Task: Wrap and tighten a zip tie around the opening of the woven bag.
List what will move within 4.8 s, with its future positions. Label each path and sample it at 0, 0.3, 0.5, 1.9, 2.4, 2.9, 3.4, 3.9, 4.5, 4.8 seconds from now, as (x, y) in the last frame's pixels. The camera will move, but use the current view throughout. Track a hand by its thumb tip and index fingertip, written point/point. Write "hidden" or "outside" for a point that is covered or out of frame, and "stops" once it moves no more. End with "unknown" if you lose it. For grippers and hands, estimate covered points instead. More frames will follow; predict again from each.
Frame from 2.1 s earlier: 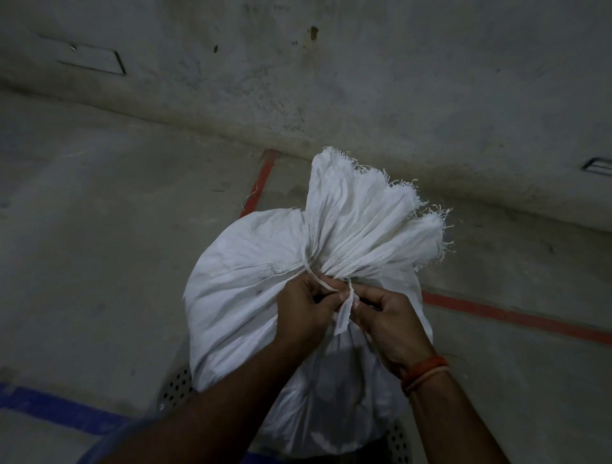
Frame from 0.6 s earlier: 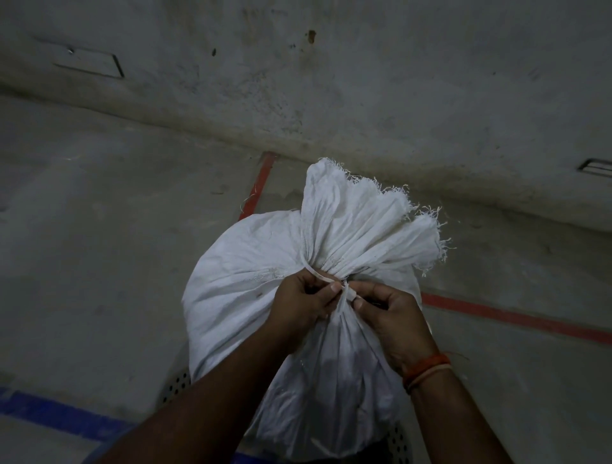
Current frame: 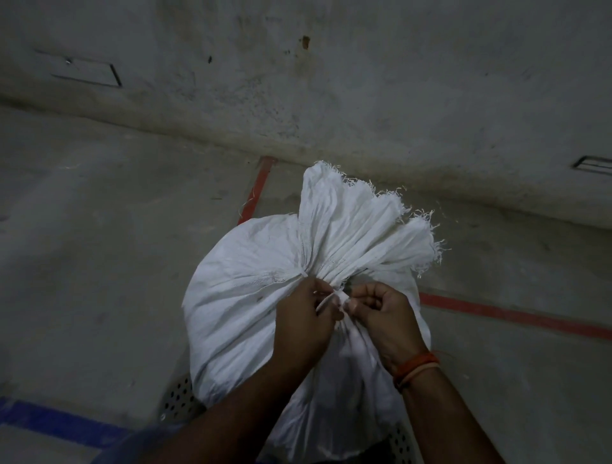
white zip tie: (339, 297) (328, 290) (323, 286) (314, 273) (316, 273) (317, 273) (316, 273) (316, 274) (316, 274) (317, 279)
left hand: (336, 295)/(333, 295) (320, 289)/(318, 287) (309, 285)/(314, 283) (303, 269)/(313, 262) (305, 270)/(314, 262) (308, 268)/(315, 261) (307, 270)/(312, 267) (309, 273)/(311, 269) (304, 258)/(311, 266) (306, 268)/(313, 268)
right hand: (349, 306)/(350, 299) (354, 303)/(343, 297) (357, 305)/(341, 301) (313, 311)/(310, 302) (328, 293)/(331, 300) (324, 286)/(326, 296) (319, 290)/(327, 291) (319, 290)/(323, 293) (317, 285)/(326, 293) (314, 290)/(316, 269)

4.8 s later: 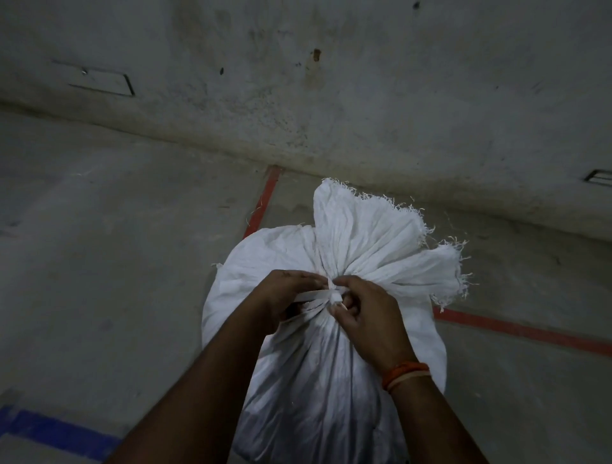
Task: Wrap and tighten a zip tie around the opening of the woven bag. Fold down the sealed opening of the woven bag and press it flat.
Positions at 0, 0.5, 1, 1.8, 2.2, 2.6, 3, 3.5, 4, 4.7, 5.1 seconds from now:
white woven bag: (323, 330) (323, 330) (323, 330) (323, 330) (323, 330) (327, 319) (334, 316) (339, 306) (341, 304) (365, 290) (370, 301)
white zip tie: (333, 296) (334, 297) (336, 294) (337, 297) (334, 296) (343, 308) stops
left hand: (320, 283)/(327, 283) (330, 288)/(331, 287) (324, 293)/(325, 290) (322, 283)/(325, 283) (317, 282)/(318, 279) (331, 245)/(314, 232) (361, 247)/(352, 225) (382, 293)/(348, 230) (379, 288)/(368, 246) (439, 129)/(420, 106) (461, 122)/(430, 95)
right hand: (329, 306)/(331, 284) (330, 303)/(333, 291) (332, 297)/(335, 286) (333, 300)/(337, 291) (329, 303)/(335, 291) (365, 275)/(384, 273) (377, 254)/(381, 245) (378, 248)/(374, 249) (382, 239)/(382, 229) (444, 119)/(421, 123) (448, 111)/(446, 107)

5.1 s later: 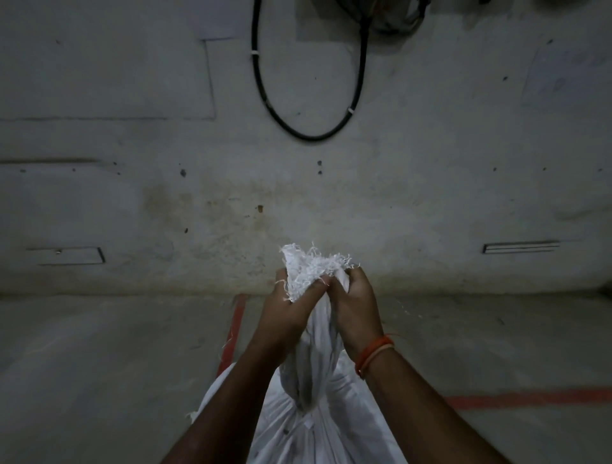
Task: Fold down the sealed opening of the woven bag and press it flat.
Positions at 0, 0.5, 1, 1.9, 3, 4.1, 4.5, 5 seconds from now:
white woven bag: (308, 397) (312, 396) (314, 405) (310, 424) (307, 435) (301, 449) (302, 449) (302, 458)
left hand: (328, 278)/(314, 263) (317, 288)/(325, 301) (318, 293)/(327, 310) (323, 326)/(316, 339) (289, 326)/(299, 357) (279, 353)/(279, 374) (268, 367)/(284, 371) (298, 440)/(298, 395)
right hand: (323, 271)/(325, 266) (335, 306)/(350, 269) (314, 322)/(311, 314) (319, 298)/(323, 332) (327, 343)/(335, 309) (316, 336)/(318, 346) (305, 381)/(305, 362) (309, 403)/(303, 394)

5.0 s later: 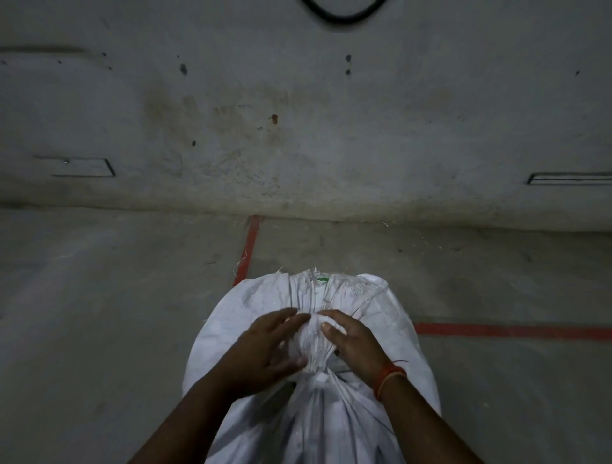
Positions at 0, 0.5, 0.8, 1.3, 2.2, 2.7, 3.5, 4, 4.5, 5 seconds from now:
white woven bag: (312, 373) (309, 376) (307, 376) (317, 362) (374, 78) outside outside outside outside outside
white zip tie: (320, 377) (320, 377) (320, 377) (320, 377) (373, 128) outside outside outside outside outside
left hand: (309, 358)/(311, 313) (281, 408)/(286, 314) (272, 367)/(286, 312) (280, 331)/(290, 292) outside/(322, 7) outside outside outside outside outside
right hand: (322, 322)/(316, 313) (334, 367)/(322, 310) (331, 395)/(328, 308) (349, 337)/(340, 304) (469, 27)/(450, 19) outside outside outside outside outside

